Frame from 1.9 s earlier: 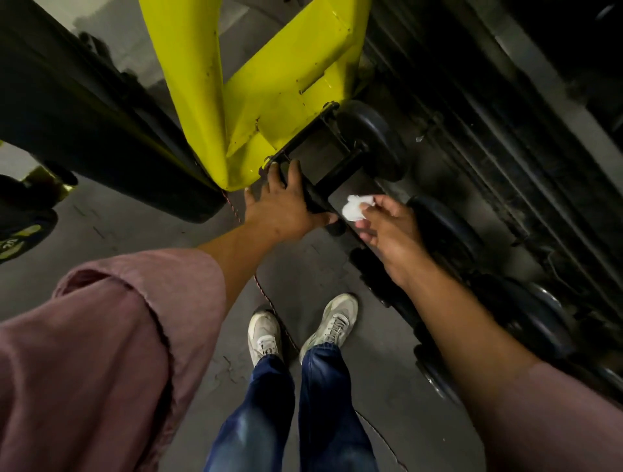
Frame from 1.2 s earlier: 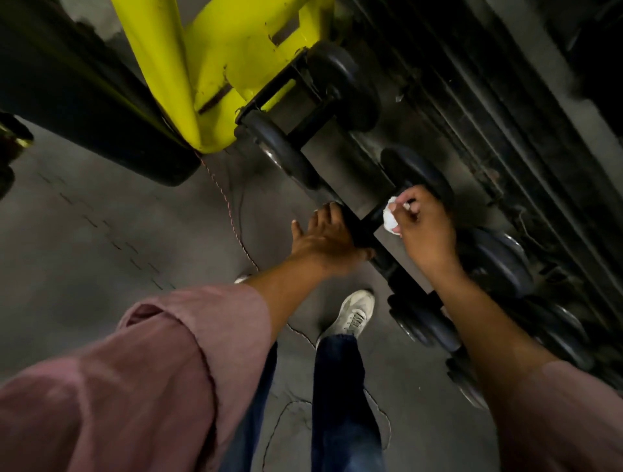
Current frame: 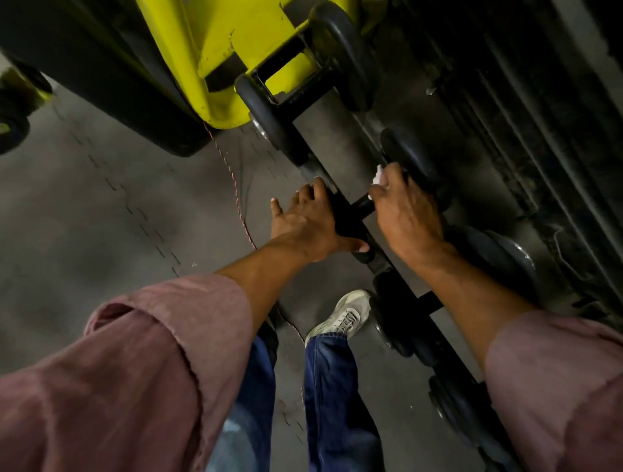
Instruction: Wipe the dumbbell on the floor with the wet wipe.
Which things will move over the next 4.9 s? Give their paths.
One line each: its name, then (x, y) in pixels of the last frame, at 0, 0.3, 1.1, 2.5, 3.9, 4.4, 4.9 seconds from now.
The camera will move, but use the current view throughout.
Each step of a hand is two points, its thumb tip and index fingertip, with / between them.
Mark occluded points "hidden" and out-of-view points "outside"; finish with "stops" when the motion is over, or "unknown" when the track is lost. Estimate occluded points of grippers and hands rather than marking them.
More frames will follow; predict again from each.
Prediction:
white wet wipe: (379, 178) (363, 192) (374, 189) (375, 216) (383, 173) (373, 184) (362, 195)
right hand: (384, 189)/(385, 190) (368, 217)/(362, 202) (379, 219)/(374, 194) (372, 229)/(359, 216) (381, 202)/(381, 186) (367, 217)/(353, 202) (375, 210)/(360, 197)

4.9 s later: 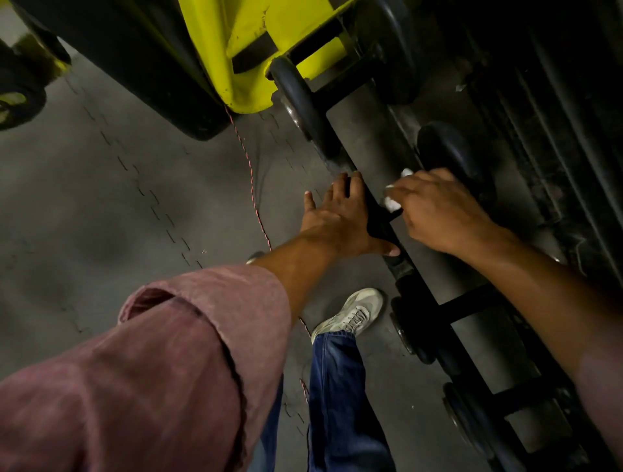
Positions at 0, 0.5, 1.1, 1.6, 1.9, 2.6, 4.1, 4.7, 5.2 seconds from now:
white wet wipe: (396, 195) (393, 218) (413, 213) (395, 213) (384, 196) (443, 283) (473, 299) (488, 303) (501, 308)
left hand: (397, 250)/(355, 169) (398, 251)/(356, 170) (398, 250)/(356, 168) (399, 253)/(356, 168) (397, 252)/(355, 171) (392, 273)/(364, 197) (464, 365)/(425, 284) stops
right hand: (409, 211)/(393, 196) (400, 221)/(384, 206) (403, 230)/(396, 208) (393, 217)/(398, 234) (382, 207)/(380, 202) (443, 288)/(457, 273) (472, 328)/(460, 308) (484, 334)/(473, 302) (483, 333)/(507, 301)

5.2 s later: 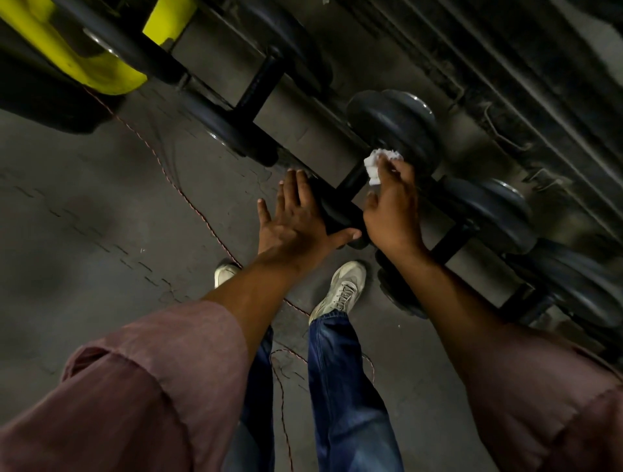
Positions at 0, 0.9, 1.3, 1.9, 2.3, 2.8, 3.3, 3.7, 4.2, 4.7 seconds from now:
white wet wipe: (380, 164) (358, 199) (339, 174) (347, 191) (340, 181) (343, 178) (345, 175) (365, 151) (380, 171) (363, 197)
right hand: (374, 196)/(383, 154) (361, 221)/(348, 208) (359, 206)/(346, 184) (342, 198)/(351, 207) (339, 182)/(340, 176) (339, 172)/(346, 177) (356, 179)/(355, 170) (374, 168)/(375, 145) (378, 174)/(375, 162) (364, 217)/(357, 204)

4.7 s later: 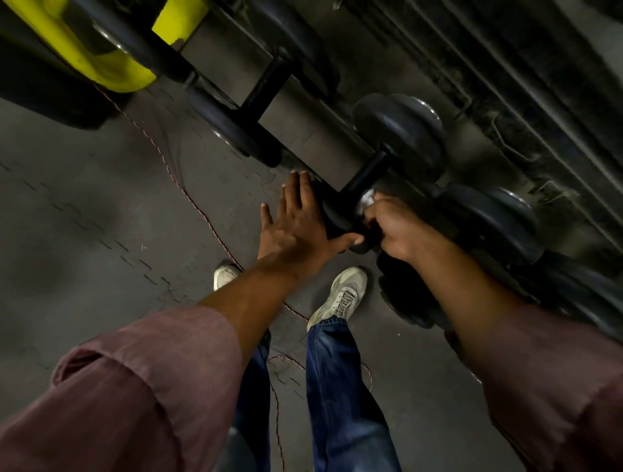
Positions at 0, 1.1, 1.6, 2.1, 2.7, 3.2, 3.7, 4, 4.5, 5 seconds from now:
white wet wipe: (366, 200) (370, 188) (351, 205) hidden hidden (356, 203) (386, 177) (385, 194) (383, 227) (462, 248)
left hand: (360, 234)/(302, 167) (360, 234)/(305, 170) (360, 234)/(306, 170) (358, 233)/(307, 171) (358, 232)/(306, 171) (358, 232)/(303, 171) (359, 232)/(304, 171) (359, 233)/(305, 170) (360, 232)/(304, 170) (441, 310)/(403, 245)
right hand: (366, 221)/(359, 207) (365, 213)/(355, 186) (354, 203)/(356, 207) (333, 182)/(325, 181) (341, 181)/(336, 183) (354, 209)/(358, 209) (379, 188)/(385, 165) (361, 208)/(350, 202) (380, 224)/(385, 214) (458, 243)/(460, 239)

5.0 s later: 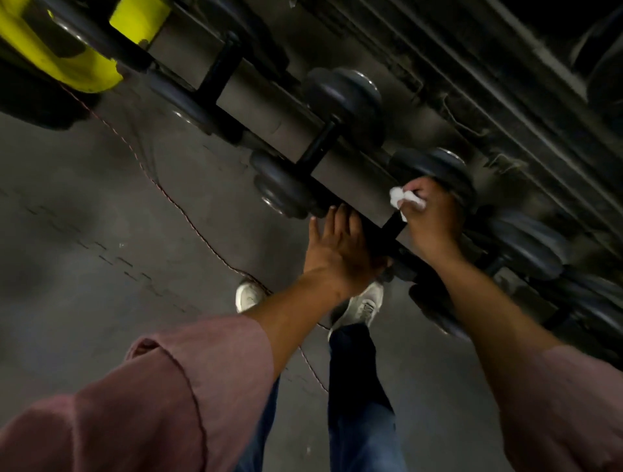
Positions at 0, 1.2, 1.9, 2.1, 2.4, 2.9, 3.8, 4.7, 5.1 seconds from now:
white wet wipe: (405, 200) (413, 200) (412, 222) (422, 211) (401, 236) (399, 240) (401, 238) stops
left hand: (389, 254)/(353, 202) (412, 264)/(352, 210) (412, 274)/(354, 208) stops
right hand: (401, 195)/(403, 192) (423, 226)/(415, 199) (405, 238)/(402, 221) (408, 222)/(410, 211) (404, 251)/(391, 235) (402, 248)/(391, 242) (397, 245)/(398, 247) (392, 239)/(380, 225) (399, 241)/(384, 234)

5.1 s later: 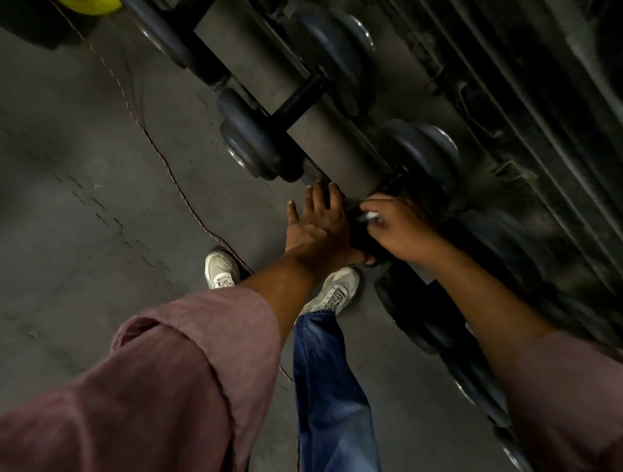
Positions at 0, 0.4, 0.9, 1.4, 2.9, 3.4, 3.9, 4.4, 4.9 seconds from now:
white wet wipe: (369, 216) (364, 214) (401, 199) (379, 222) (370, 218) (377, 220) (403, 186) (378, 225) (459, 267)
left hand: (373, 260)/(331, 180) (373, 261)/(331, 179) (374, 260)/(333, 180) (373, 260)/(332, 180) (366, 256)/(336, 186) (365, 255)/(337, 184) (365, 254)/(338, 182) (363, 252)/(335, 185) (423, 306)/(404, 240)
right hand: (370, 223)/(356, 213) (371, 226)/(365, 227) (386, 214)/(390, 186) (377, 229)/(369, 228) (363, 207)/(367, 228) (378, 224)/(366, 217) (375, 199)/(376, 183) (368, 232)/(367, 223) (451, 269)/(451, 267)

